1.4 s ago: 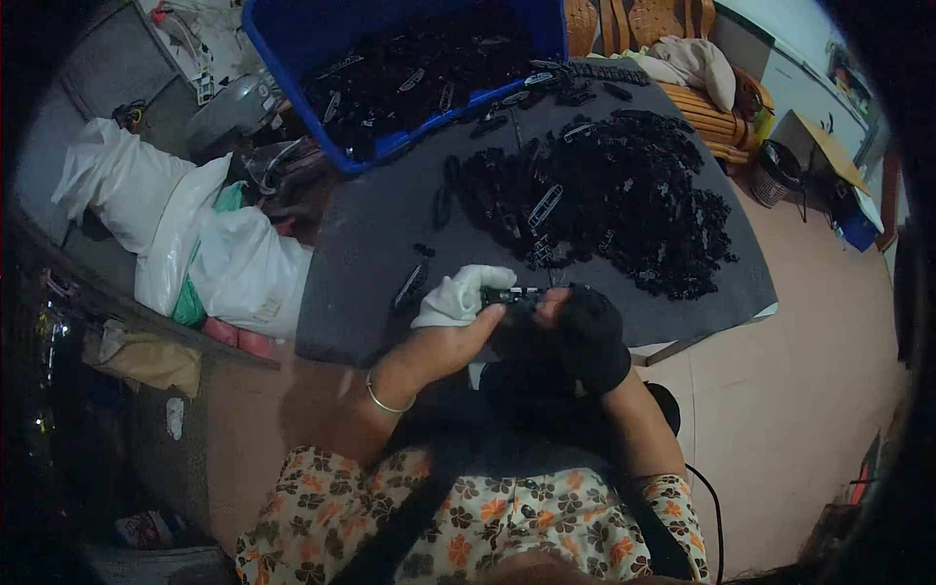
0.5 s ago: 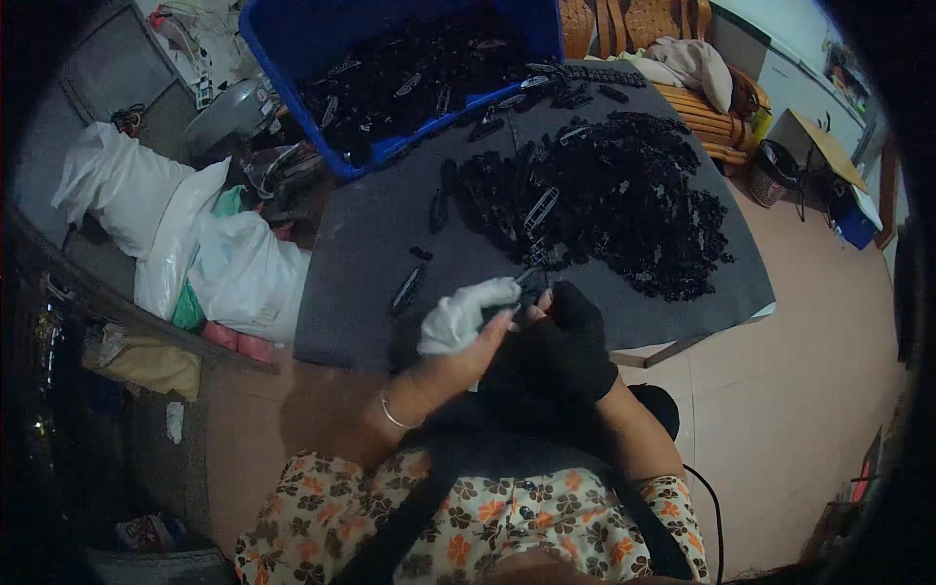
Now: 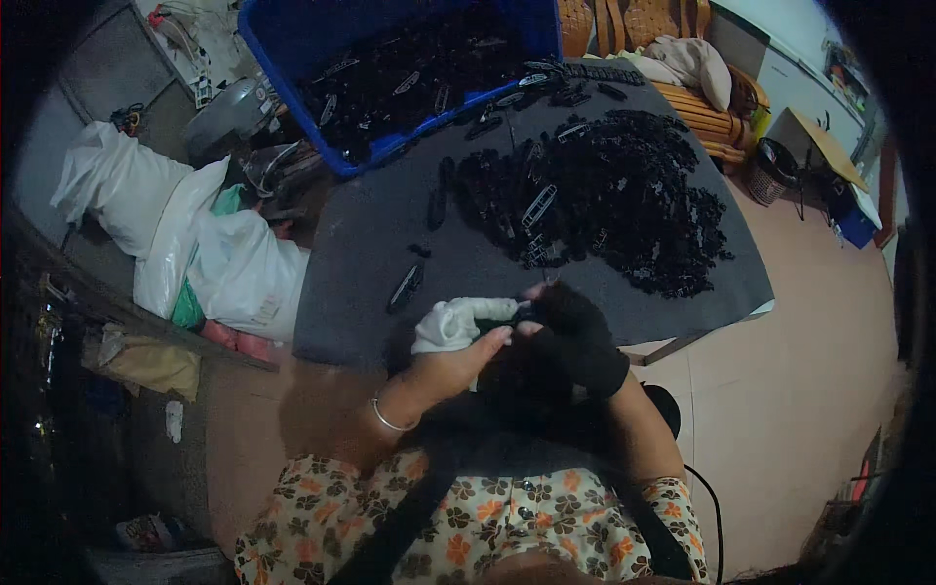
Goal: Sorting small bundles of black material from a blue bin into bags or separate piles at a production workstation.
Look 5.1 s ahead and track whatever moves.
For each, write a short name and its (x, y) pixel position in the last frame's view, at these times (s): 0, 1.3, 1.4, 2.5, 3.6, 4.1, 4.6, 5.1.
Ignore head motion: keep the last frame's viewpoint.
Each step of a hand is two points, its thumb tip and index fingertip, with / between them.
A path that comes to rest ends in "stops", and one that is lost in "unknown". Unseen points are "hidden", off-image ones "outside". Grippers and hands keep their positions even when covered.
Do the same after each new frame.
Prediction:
black hair clip: (405, 287) (494, 298) (497, 301) hidden hidden hidden hidden hidden
black hair clip: hidden hidden hidden hidden (502, 299) (502, 298) (520, 335) hidden
left hand: (505, 330)/(509, 313) (486, 305)/(494, 279) (489, 310)/(497, 281) (481, 274)/(495, 246) (503, 312)/(513, 283) (500, 308)/(500, 288) (505, 328)/(506, 295) (471, 252)/(469, 246)
right hand: (522, 325)/(532, 304) (530, 322)/(527, 303) (526, 327)/(523, 307) (552, 332)/(553, 309) (535, 320)/(533, 308) (527, 323)/(526, 303) (538, 360)/(539, 334) (566, 263)/(568, 242)

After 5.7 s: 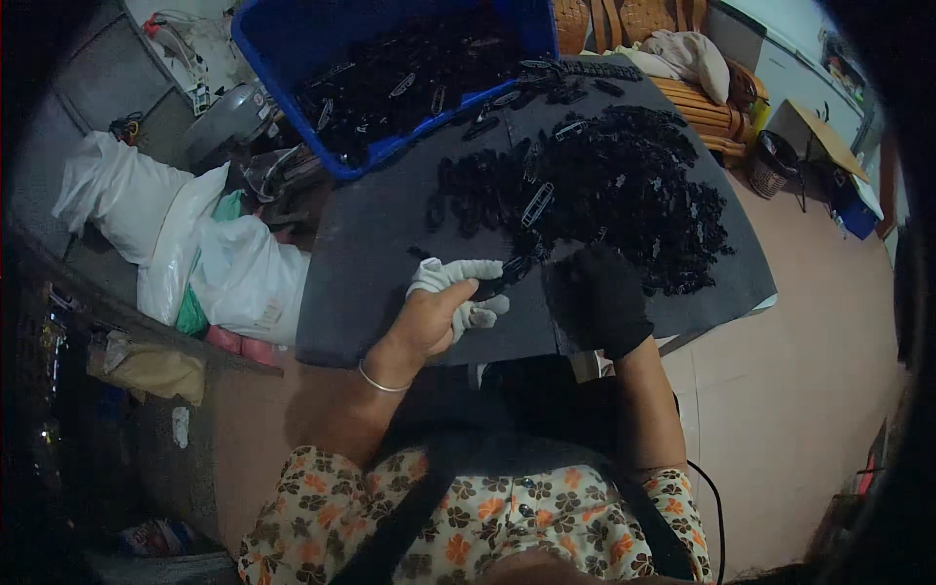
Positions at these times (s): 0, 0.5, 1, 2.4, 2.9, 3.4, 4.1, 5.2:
black hair clip: (500, 279) (507, 289) (496, 275) (503, 330) hidden hidden hidden hidden
left hand: (471, 278)/(493, 267) (498, 305)/(503, 279) (485, 288)/(483, 262) (503, 334)/(502, 313) (488, 423)/(498, 386) (425, 460)/(428, 449) (449, 271)/(446, 238) (501, 307)/(518, 302)
right hand: (567, 280)/(574, 261) (564, 294)/(568, 280) (578, 287)/(577, 268) (523, 339)/(524, 315) (538, 398)/(534, 372) (498, 393)/(494, 389) (539, 291)/(546, 282) (533, 340)/(531, 330)

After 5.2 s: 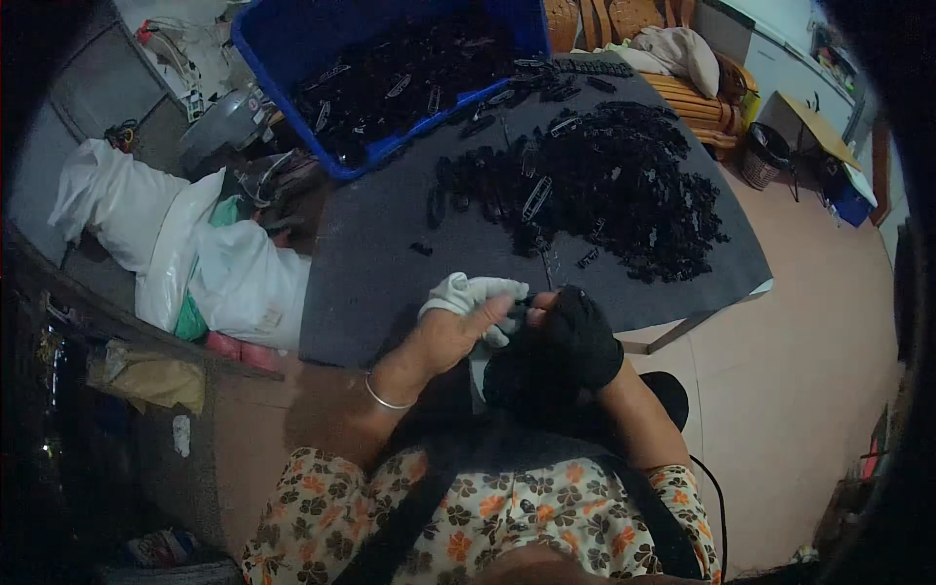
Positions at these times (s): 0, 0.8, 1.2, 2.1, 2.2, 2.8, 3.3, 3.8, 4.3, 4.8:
black hair clip: (513, 309) (528, 286) (518, 319) hidden hidden hidden hidden hidden hidden hidden
black hair clip with metal back: (537, 197) (537, 197) (537, 197) (530, 236) (523, 253) (533, 293) (527, 319) hidden hidden hidden
black hair clip: hidden hidden hidden hidden hidden hidden hidden hidden (475, 234) (505, 268)
left hand: (506, 298)/(521, 293) (517, 333)/(527, 305) (512, 326)/(519, 307) (513, 237)/(521, 222) (508, 251)/(520, 238) (520, 287)/(537, 279) (528, 324)/(537, 303) (492, 221)/(493, 202) (468, 245)/(469, 223) (492, 276)/(496, 251)
right hand: (537, 331)/(535, 321) (531, 315)/(536, 315) (525, 329)/(528, 303) (582, 280)/(589, 266) (579, 286)/(581, 269) (550, 323)/(545, 318) (540, 328)/(544, 311) (580, 259)/(586, 258) (564, 280)/(571, 268) (543, 288)/(534, 281)

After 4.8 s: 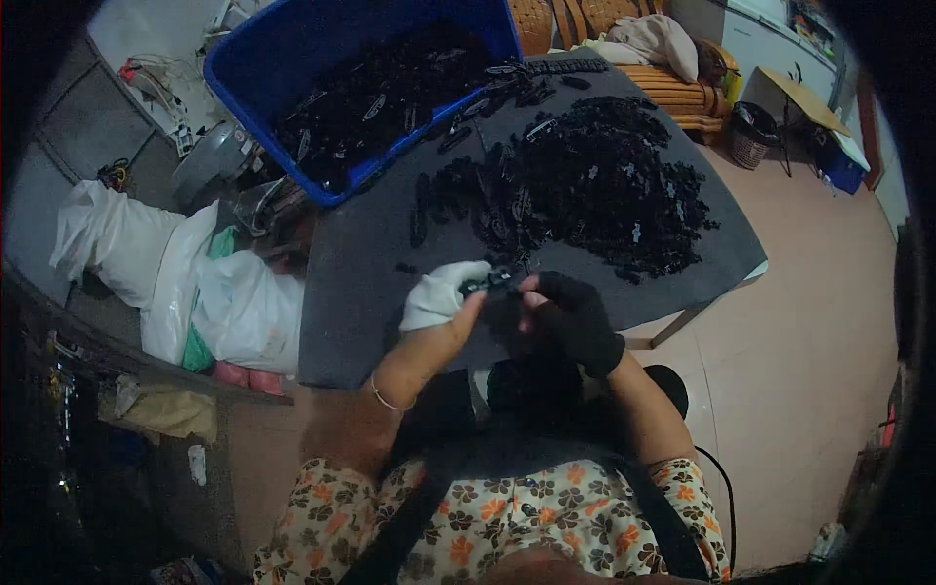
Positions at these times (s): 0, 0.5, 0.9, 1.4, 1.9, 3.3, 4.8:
black hair clip: (490, 281) (499, 299) (497, 308) (513, 283) (504, 310) hidden hidden
black hair clip: hidden hidden hidden hidden hidden (489, 262) (495, 301)
left hand: (478, 290)/(480, 265) (504, 308)/(506, 283) (499, 314)/(502, 293) (502, 320)/(505, 300) (497, 327)/(499, 305) (473, 269)/(480, 265) (489, 317)/(492, 293)
right hand: (529, 297)/(520, 291) (523, 298)/(515, 295) (519, 324)/(520, 309) (526, 302)/(524, 311) (516, 315)/(518, 308) (522, 296)/(527, 282) (507, 305)/(520, 291)

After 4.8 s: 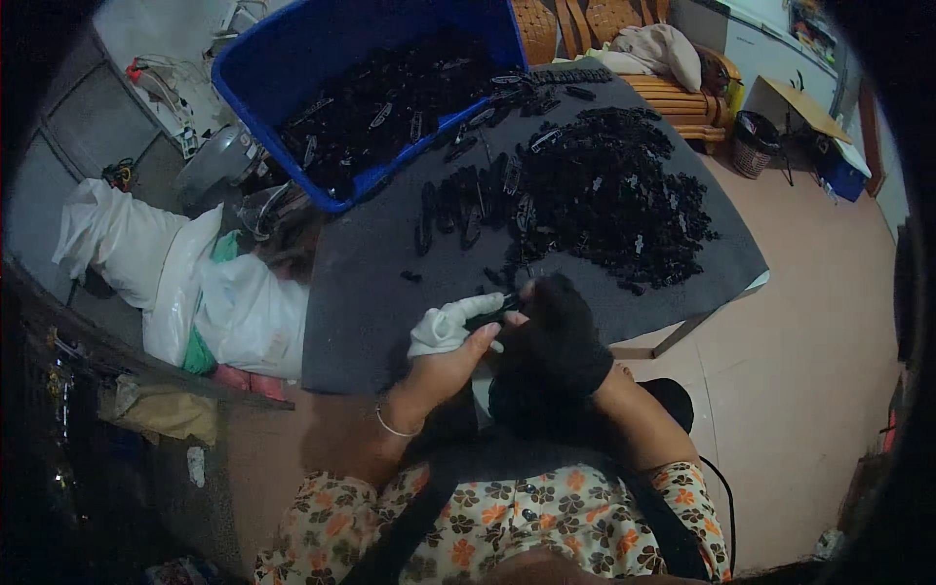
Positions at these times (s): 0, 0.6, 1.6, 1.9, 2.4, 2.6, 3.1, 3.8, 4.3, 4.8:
black hair clip: (471, 225) hidden (493, 295) (501, 300) (492, 322) (491, 324) (487, 333) hidden hidden hidden
black hair clip: hidden hidden (486, 224) (486, 224) (486, 224) (486, 224) (486, 224) (479, 249) (474, 266) (494, 291)
left hand: (493, 325)/(496, 302) (481, 278)/(479, 243) (497, 302)/(503, 273) (507, 311)/(511, 286) (490, 324)/(496, 309) (488, 329)/(492, 313) (486, 336)/(490, 323) (508, 235)/(498, 218) (471, 273)/(470, 262) (491, 294)/(499, 279)
right hand: (511, 313)/(524, 300) (532, 370)/(534, 353) (528, 314)/(524, 294) (531, 318)/(526, 305) (524, 343)/(509, 330) (523, 347)/(507, 339) (509, 339)/(512, 320) (541, 250)/(537, 229) (531, 285)/(535, 268) (515, 319)/(523, 303)

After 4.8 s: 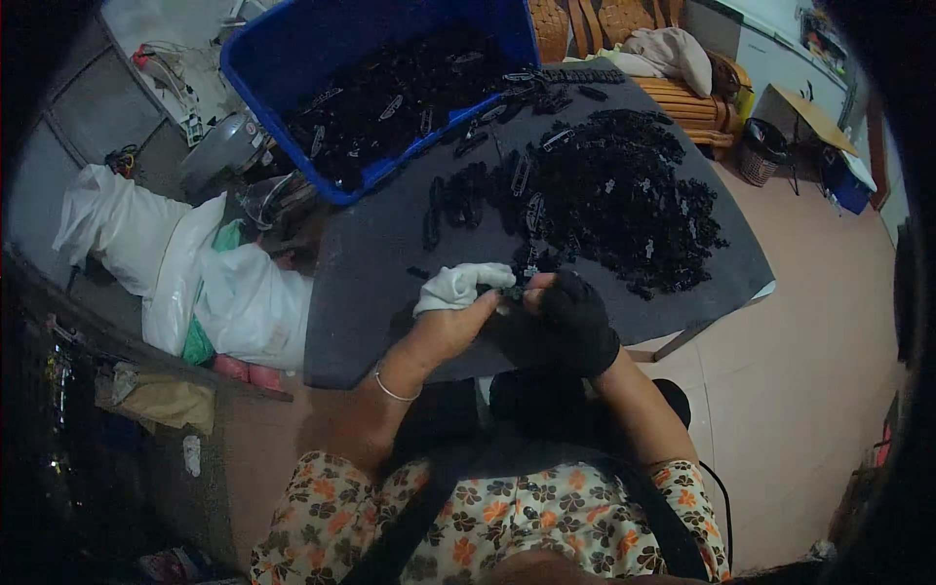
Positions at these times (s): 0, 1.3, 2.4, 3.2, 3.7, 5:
black hair clip: hidden hidden hidden (506, 300) (517, 285) hidden
black hair clip: (431, 228) (431, 228) (431, 228) (431, 228) (431, 228) (449, 220)
left hand: (498, 292)/(507, 278) (506, 330)/(522, 304) (437, 231)/(429, 211) (503, 313)/(511, 285) (510, 329)/(516, 295) (432, 233)/(433, 223)
right hand: (522, 318)/(530, 302) (517, 317)/(516, 313) (521, 302)/(527, 286) (526, 325)/(529, 311) (523, 308)/(527, 304) (534, 283)/(542, 278)

